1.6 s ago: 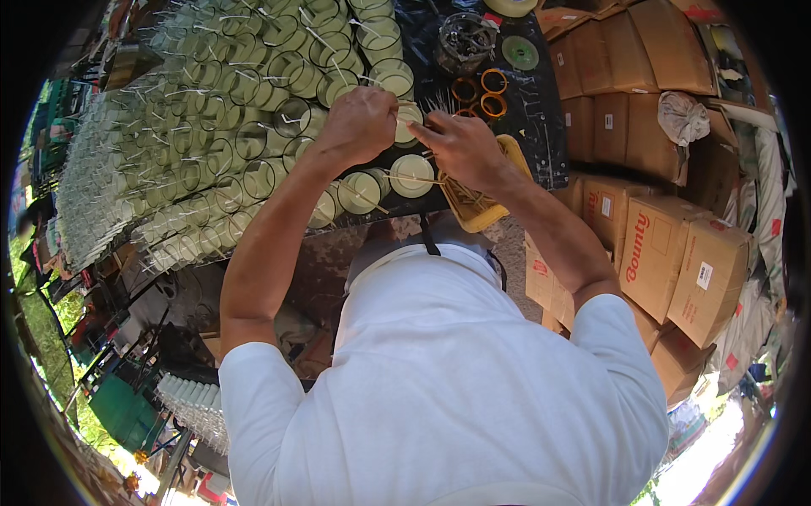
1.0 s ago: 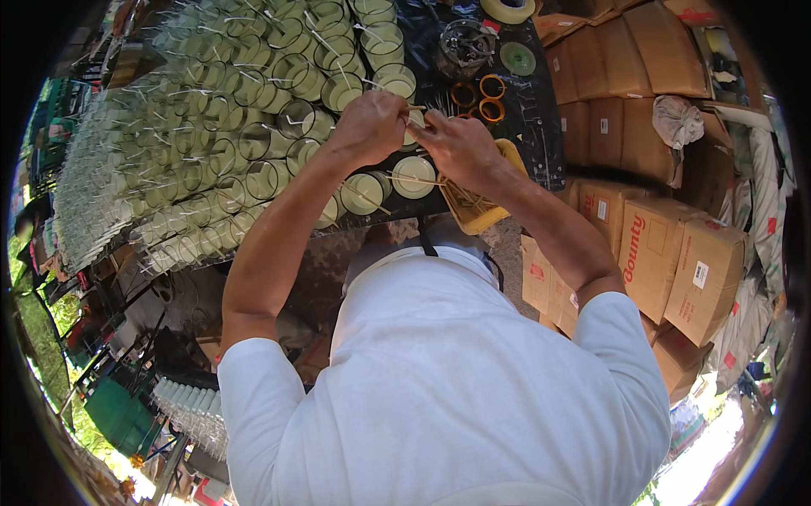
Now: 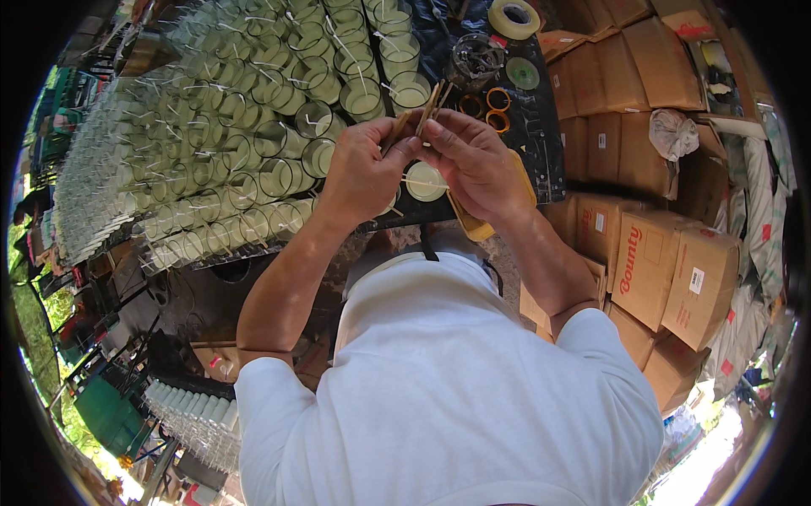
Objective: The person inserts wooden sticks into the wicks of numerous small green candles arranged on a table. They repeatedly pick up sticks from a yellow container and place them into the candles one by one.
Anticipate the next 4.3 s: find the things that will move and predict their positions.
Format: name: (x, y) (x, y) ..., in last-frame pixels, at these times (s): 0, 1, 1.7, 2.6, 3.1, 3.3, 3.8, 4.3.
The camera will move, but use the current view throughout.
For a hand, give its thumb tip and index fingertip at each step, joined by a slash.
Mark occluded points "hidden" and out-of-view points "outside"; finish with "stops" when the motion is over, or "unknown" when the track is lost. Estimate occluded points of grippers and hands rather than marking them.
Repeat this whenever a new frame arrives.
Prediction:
split wooden stick: (431, 108) (413, 125) (421, 157) (377, 147) (374, 147) (378, 148) stops
left hand: (418, 135)/(422, 136) (343, 148)/(339, 132) (367, 144)/(369, 145) (353, 135)/(353, 132) (365, 140)/(365, 139) (370, 141)/(371, 139) (367, 145)/(369, 139) (371, 139)/(371, 132)
right hand: (436, 121)/(409, 116) (455, 144)/(443, 137) (438, 158)/(440, 154) (408, 167)/(409, 162) (396, 166)/(377, 147) (393, 166)/(385, 147) (395, 170)/(388, 147) (398, 168)/(393, 153)

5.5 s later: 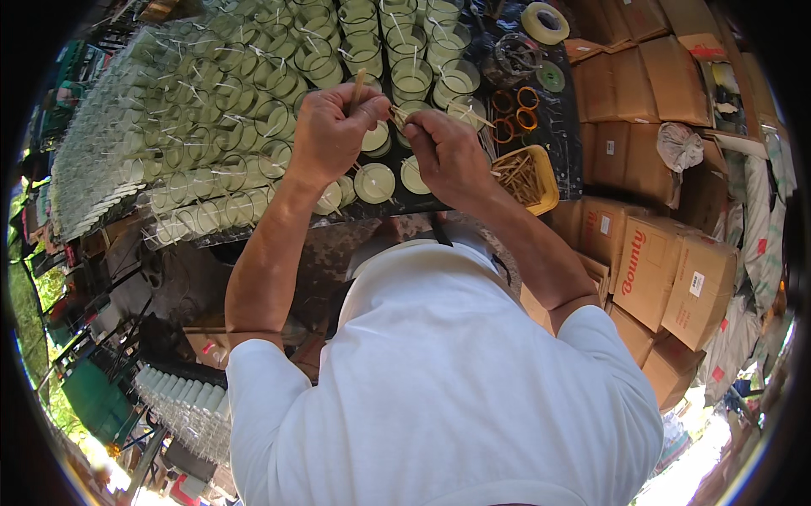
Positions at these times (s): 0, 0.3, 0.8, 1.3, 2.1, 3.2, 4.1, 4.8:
split wooden stick: (398, 116) (396, 131) (411, 120) (386, 133) (374, 133) (376, 132) hidden hidden
split wooden stick: (359, 89) (348, 97) (377, 93) (378, 101) (381, 112) (382, 114) (365, 107) (315, 109)
left hand: (385, 99)/(385, 105) (374, 105)/(375, 109) (376, 107)/(372, 93) (355, 122)/(356, 122) (356, 123)/(362, 113) (365, 130)/(367, 125) (354, 130)/(372, 128) (300, 108)/(307, 111)
right hand: (408, 130)/(410, 126) (417, 151)/(420, 149) (437, 143)/(436, 140) (421, 152)/(417, 146) (389, 150)/(384, 143) (390, 142)/(387, 139) (360, 117)/(356, 118) (321, 124)/(320, 125)

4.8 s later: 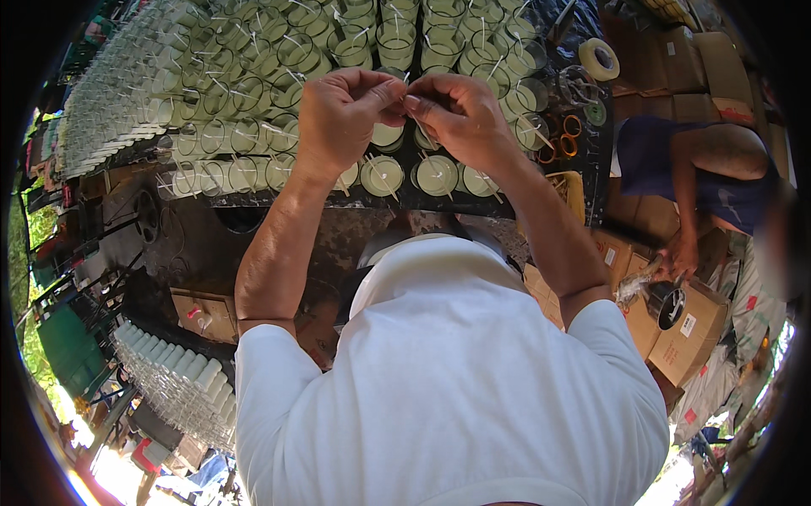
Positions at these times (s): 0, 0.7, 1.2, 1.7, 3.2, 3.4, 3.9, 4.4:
split wooden stick: (408, 86) (445, 100) (435, 101) (436, 98) (379, 124) (378, 122) (386, 128) (388, 132)
left hand: (396, 81)/(398, 86) (389, 105)/(392, 97) (378, 120)/(385, 116) (390, 144)/(399, 137) (360, 129)/(367, 122) (363, 124)/(365, 119) (373, 127)/(374, 122) (375, 130)/(376, 125)
right hand: (411, 103)/(406, 104) (442, 87)/(442, 93) (442, 103)/(445, 109) (443, 99)/(448, 105) (388, 137)/(390, 133) (387, 129)/(385, 125) (395, 142)/(393, 139) (399, 140)/(398, 138)

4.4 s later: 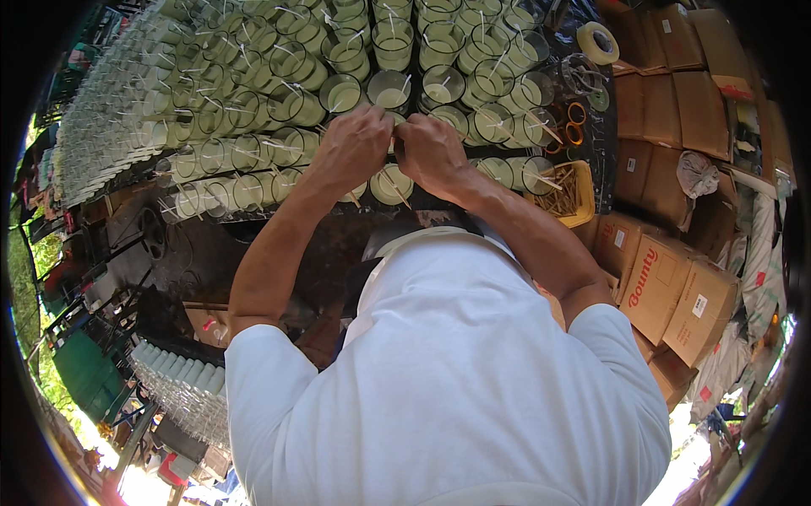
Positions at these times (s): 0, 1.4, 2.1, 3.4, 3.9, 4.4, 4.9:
split wooden stick: hidden hidden (585, 156) (624, 163) (596, 146) (566, 99) (539, 89)
left hand: (380, 136)/(380, 130) (514, 152)/(513, 135) (501, 91)/(499, 77) (621, 144)/(612, 146) (585, 123)/(573, 121) (497, 75)/(501, 74) (512, 73)/(512, 73)
right hand: (406, 144)/(404, 142) (552, 188)/(548, 181) (586, 173)/(583, 168) (614, 170)/(604, 161) (590, 160)/(590, 152) (570, 115)/(570, 111) (548, 104)/(546, 102)

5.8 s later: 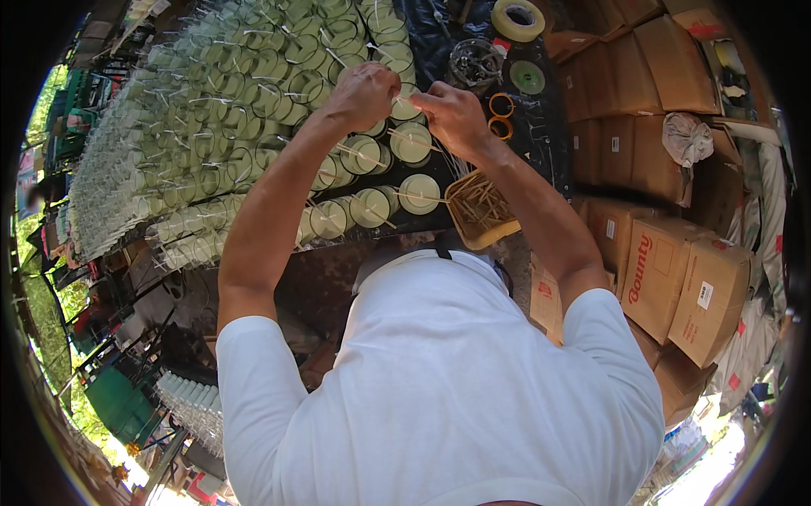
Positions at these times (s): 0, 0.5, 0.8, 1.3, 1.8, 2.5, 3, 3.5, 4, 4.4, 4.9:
split wooden stick: hidden hidden hidden hidden (480, 180) (400, 107) (363, 109) (357, 108) stops
left hand: (392, 91)/(392, 90) (401, 91)/(399, 90) (407, 90)/(404, 87) (399, 96)/(391, 85) (383, 132)/(378, 117) (361, 84)/(358, 78) (351, 95)/(348, 93) (355, 95)/(356, 92) (358, 89)/(357, 88) (362, 91)/(357, 89) (358, 94)/(345, 86)
right hand: (425, 111)/(416, 105) (427, 117)/(416, 107) (430, 115)/(419, 105) (487, 193)/(484, 186) (496, 186)/(493, 177) (437, 126)/(433, 122) (393, 121)/(392, 115) (374, 112)/(371, 106) (373, 113)/(374, 106) (383, 102)/(379, 96) (504, 195)/(502, 189)

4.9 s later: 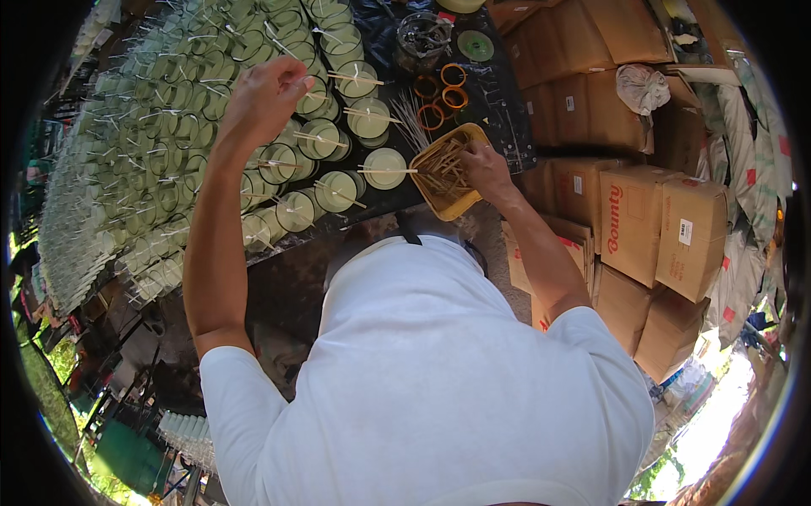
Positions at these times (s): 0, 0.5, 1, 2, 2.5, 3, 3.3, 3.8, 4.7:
split wooden stick: hidden (451, 149) (500, 161) (381, 114) (347, 115) (291, 104) (276, 127) (276, 150) (483, 187)
left hand: (310, 77)/(295, 73) (407, 153)/(401, 137) (476, 165)/(479, 151) (258, 107)/(258, 108) (240, 117)/(235, 114) (258, 136)/(261, 135) (256, 152)/(257, 149) (285, 157)/(286, 154) (483, 173)/(472, 178)
right hand: (468, 163)/(466, 158) (477, 154)/(475, 149) (519, 163)/(516, 156) (411, 126)/(412, 121) (370, 129)/(374, 123) (312, 116)/(319, 114) (300, 131)/(303, 126) (307, 166)/(303, 156) (489, 193)/(491, 185)

